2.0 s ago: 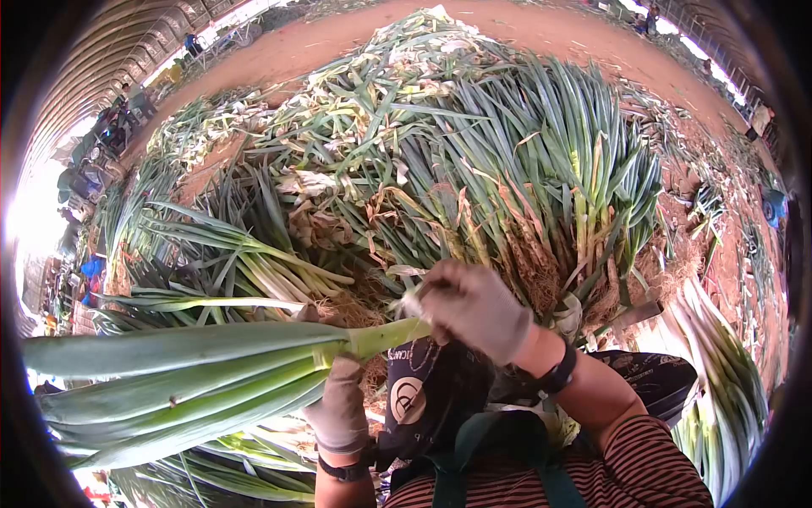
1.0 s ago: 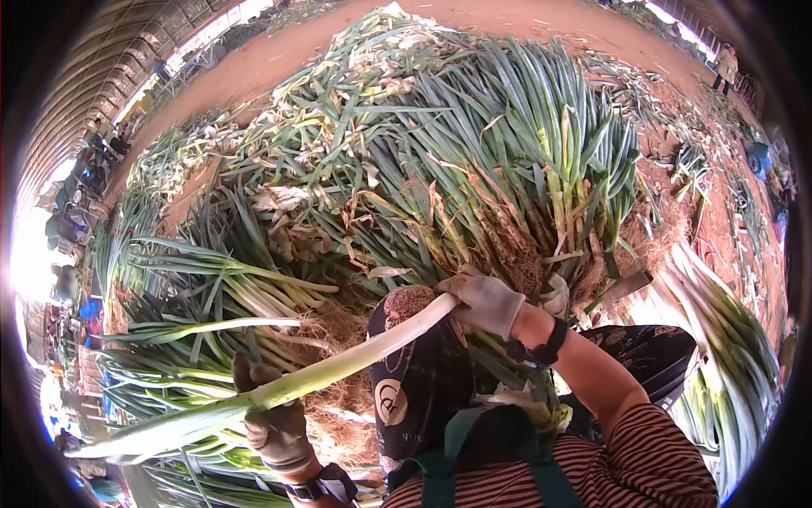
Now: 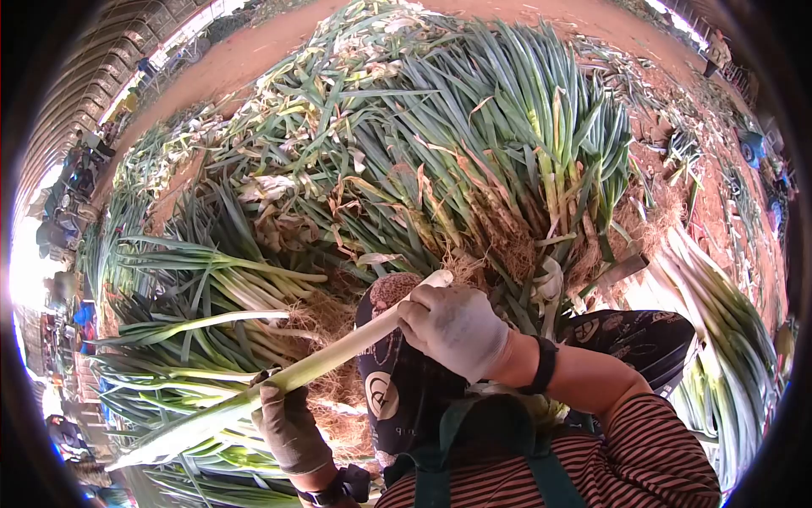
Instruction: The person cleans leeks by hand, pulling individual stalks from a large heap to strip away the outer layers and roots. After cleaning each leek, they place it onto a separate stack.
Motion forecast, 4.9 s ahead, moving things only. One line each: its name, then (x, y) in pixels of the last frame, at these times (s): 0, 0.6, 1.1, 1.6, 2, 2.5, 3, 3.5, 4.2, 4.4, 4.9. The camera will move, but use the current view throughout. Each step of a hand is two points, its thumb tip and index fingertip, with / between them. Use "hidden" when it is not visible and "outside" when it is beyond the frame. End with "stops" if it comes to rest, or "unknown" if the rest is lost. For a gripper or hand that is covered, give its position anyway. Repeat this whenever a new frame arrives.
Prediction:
large leek with long white stalk: (282, 382) (286, 382) (285, 368) (280, 349) (284, 342) (279, 342) (286, 347) (288, 350) (288, 359) stops
left hand: (264, 388)/(261, 371) (256, 391)/(264, 372) (250, 384)/(258, 360) (261, 364)/(256, 336) (259, 341)/(260, 317) (250, 342)/(256, 329) (254, 353)/(259, 336) (258, 360)/(264, 342) (260, 365)/(268, 349) (254, 366)/(269, 354) (252, 365)/(264, 357)
right hand: (410, 322)/(413, 311) (513, 245)/(508, 247) (435, 310)/(434, 294) (431, 308)/(430, 299) (423, 312)/(428, 299) (500, 316)/(499, 302) (430, 308)/(430, 297) (416, 308)/(422, 298) (433, 315)/(441, 298) (434, 318)/(446, 304) (436, 302)/(438, 293)

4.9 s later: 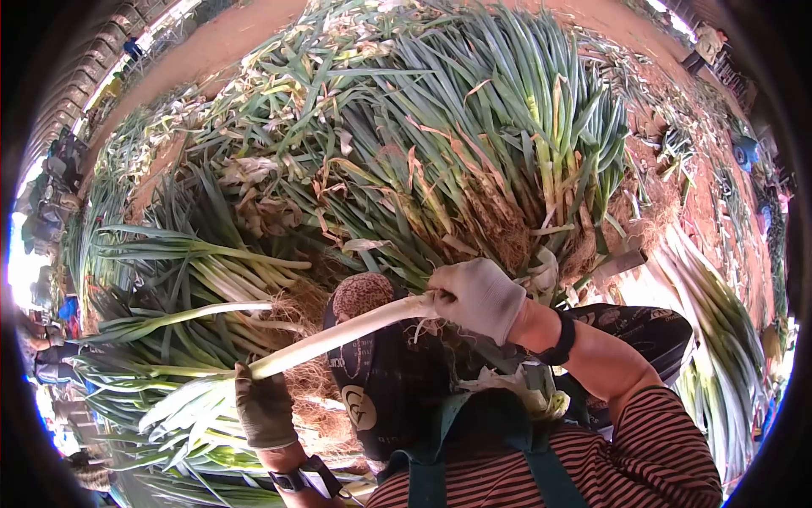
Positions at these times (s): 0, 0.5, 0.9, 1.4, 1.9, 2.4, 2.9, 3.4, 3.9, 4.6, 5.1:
large leek with long white stalk: (269, 366) (276, 372) (277, 372) (282, 380) (270, 397) (266, 408) (295, 433) (286, 430) (297, 416) (280, 417) (257, 405)
left hand: (235, 368)/(247, 359) (250, 375)/(260, 367) (249, 373)/(259, 363) (258, 388)/(258, 366) (255, 408)/(234, 383) (244, 415)/(220, 407) (279, 499)/(256, 481) (275, 467)/(241, 474) (279, 435)/(274, 452) (288, 432)/(258, 432) (249, 414)/(235, 402)
right hand: (435, 298)/(437, 288) (442, 283)/(442, 264) (428, 305)/(429, 295) (486, 223)/(490, 226) (423, 293)/(419, 283) (416, 291)/(415, 281) (458, 194)/(460, 197) (430, 317)/(429, 300) (476, 256)/(487, 246) (438, 336)/(441, 325) (438, 360)/(430, 317)

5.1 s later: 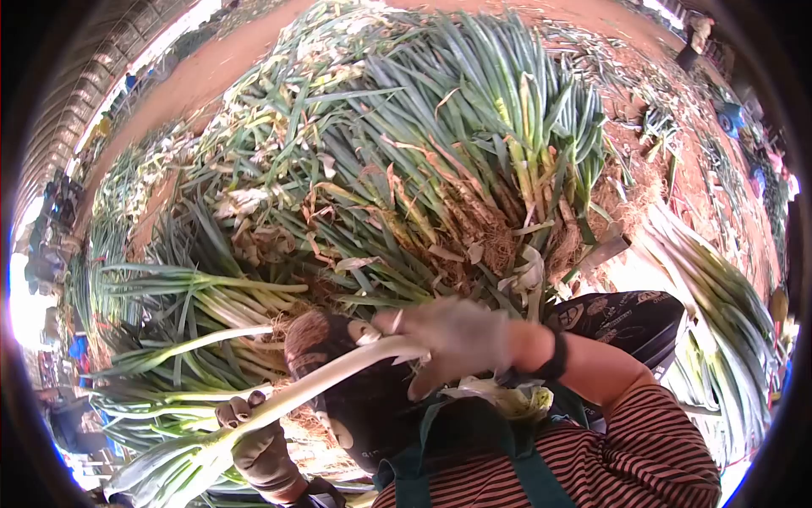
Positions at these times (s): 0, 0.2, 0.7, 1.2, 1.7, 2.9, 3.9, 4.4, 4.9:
large leek with long white stalk: (260, 417) (215, 417) (191, 344) stops
short thick leek with ragged leaves: hidden hidden (403, 236) (403, 236) (386, 236) (385, 254) (330, 279) (313, 265) (340, 259)
left hand: (250, 422)/(238, 412) (158, 428)/(156, 409) (150, 373)/(157, 368) (323, 238)/(327, 237) (311, 236)/(316, 238) (365, 251)/(370, 247) (290, 242)/(318, 243) (251, 250)/(310, 225) (331, 235)/(332, 229)
right hand: (413, 362)/(402, 324) (453, 324)/(447, 312) (470, 301)/(478, 297) (412, 252)/(417, 256) (391, 253)/(398, 251) (447, 276)/(438, 234) (409, 292)/(401, 282) (372, 332)/(366, 314) (397, 325)/(386, 303)

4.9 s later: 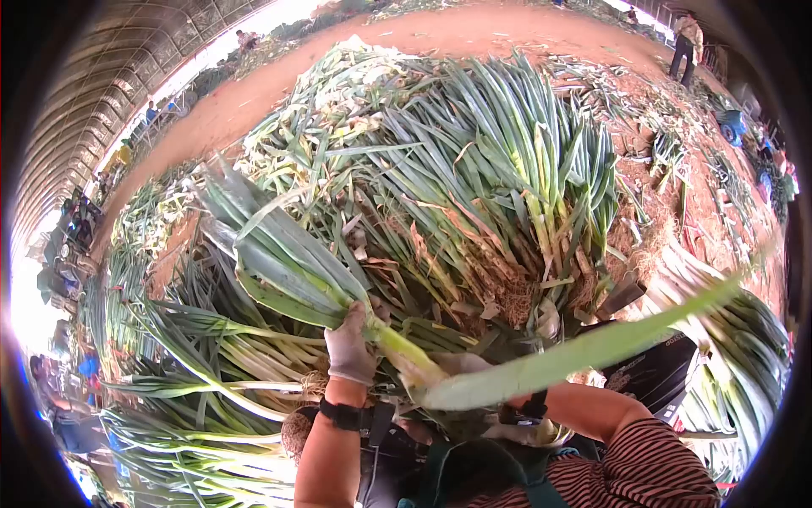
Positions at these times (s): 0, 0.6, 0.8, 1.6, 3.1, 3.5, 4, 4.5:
short thick leek with ragged leaves: (370, 328) (407, 371) (414, 369) (300, 166) stops
slender leek with spotted leaves: hidden hidden hidden hidden (448, 177) (473, 195) stops
left hand: (361, 305)/(362, 298) (400, 347)/(405, 349) (345, 331)/(355, 325) (314, 324)/(319, 316) (367, 323)/(371, 320) (379, 318)/(382, 315) (377, 319)/(379, 316) (372, 321)/(375, 320)
right hand: (425, 389)/(414, 367) (405, 396)/(399, 383) (391, 382)/(386, 358) (514, 305)/(527, 303) (506, 202)/(513, 198) (494, 318)/(505, 320) (436, 346)/(447, 346) (433, 360)/(441, 355)

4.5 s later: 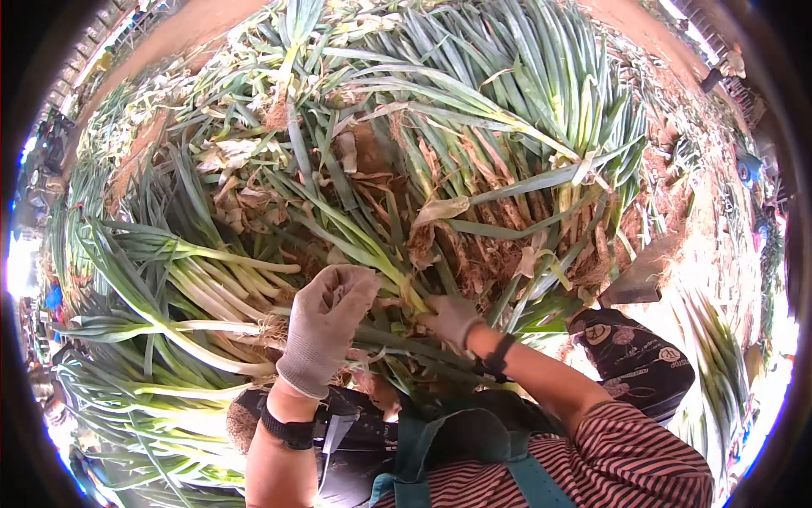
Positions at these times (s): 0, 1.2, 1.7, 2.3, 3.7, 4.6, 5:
thin leek with bright green leaves: (400, 279) (278, 440) (282, 436) (294, 404) (342, 375) (385, 462) (223, 265)
left hand: (368, 284)/(370, 278) (407, 338)/(409, 320) (338, 277)/(344, 240) (350, 290)/(352, 284) (389, 283)/(388, 277) (364, 243)/(380, 245) (221, 220)/(232, 224)
right hand: (422, 318)/(430, 311) (441, 332)/(434, 320) (455, 340)/(445, 331) (425, 298)/(421, 277) (420, 300)/(421, 287) (466, 394)/(441, 368) (613, 387)/(591, 386)

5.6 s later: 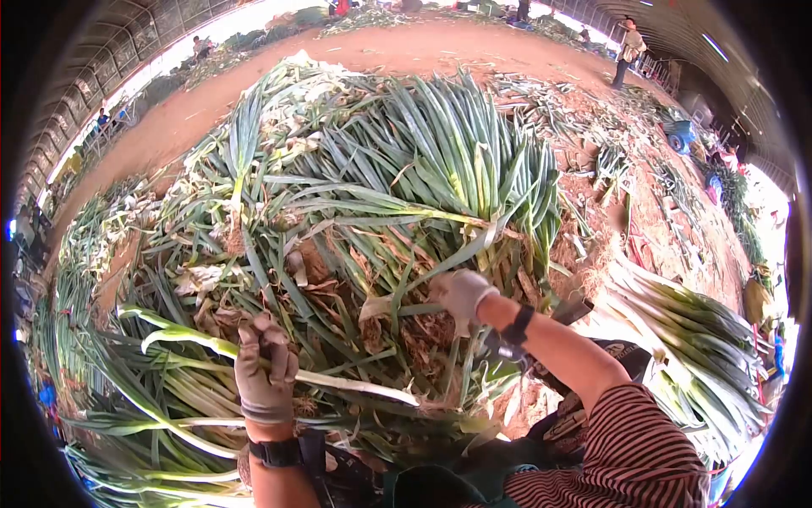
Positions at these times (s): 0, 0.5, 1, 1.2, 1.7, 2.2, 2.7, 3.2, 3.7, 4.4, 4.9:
slender leek with spotted leaves: (438, 215) (403, 245) (325, 305) (327, 313) (285, 330) (278, 319) (305, 264) (288, 358) (285, 342) (252, 351) (272, 348)
thin leek with bright green leaves: (247, 356) (274, 321) (304, 338) (303, 343) (257, 358) (259, 350) (290, 362) (239, 358) (261, 356) (214, 362) (233, 355)
left hand: (240, 329)/(265, 322) (281, 299)/(304, 305) (338, 318)/(337, 319) (336, 325)/(332, 324) (287, 333)/(283, 331) (291, 327)/(288, 333) (330, 351)/(331, 356) (255, 332)/(269, 335) (283, 333)/(290, 334) (229, 342)/(234, 335) (247, 332)/(260, 324)
right hand: (438, 293)/(435, 289) (429, 263)/(434, 251) (373, 361)/(385, 340) (353, 332)/(356, 334) (396, 368)/(401, 348) (341, 370)/(340, 356) (358, 309)/(353, 294) (376, 390)/(371, 376) (315, 348)/(315, 342) (469, 343)/(471, 338) (338, 370)/(333, 352)

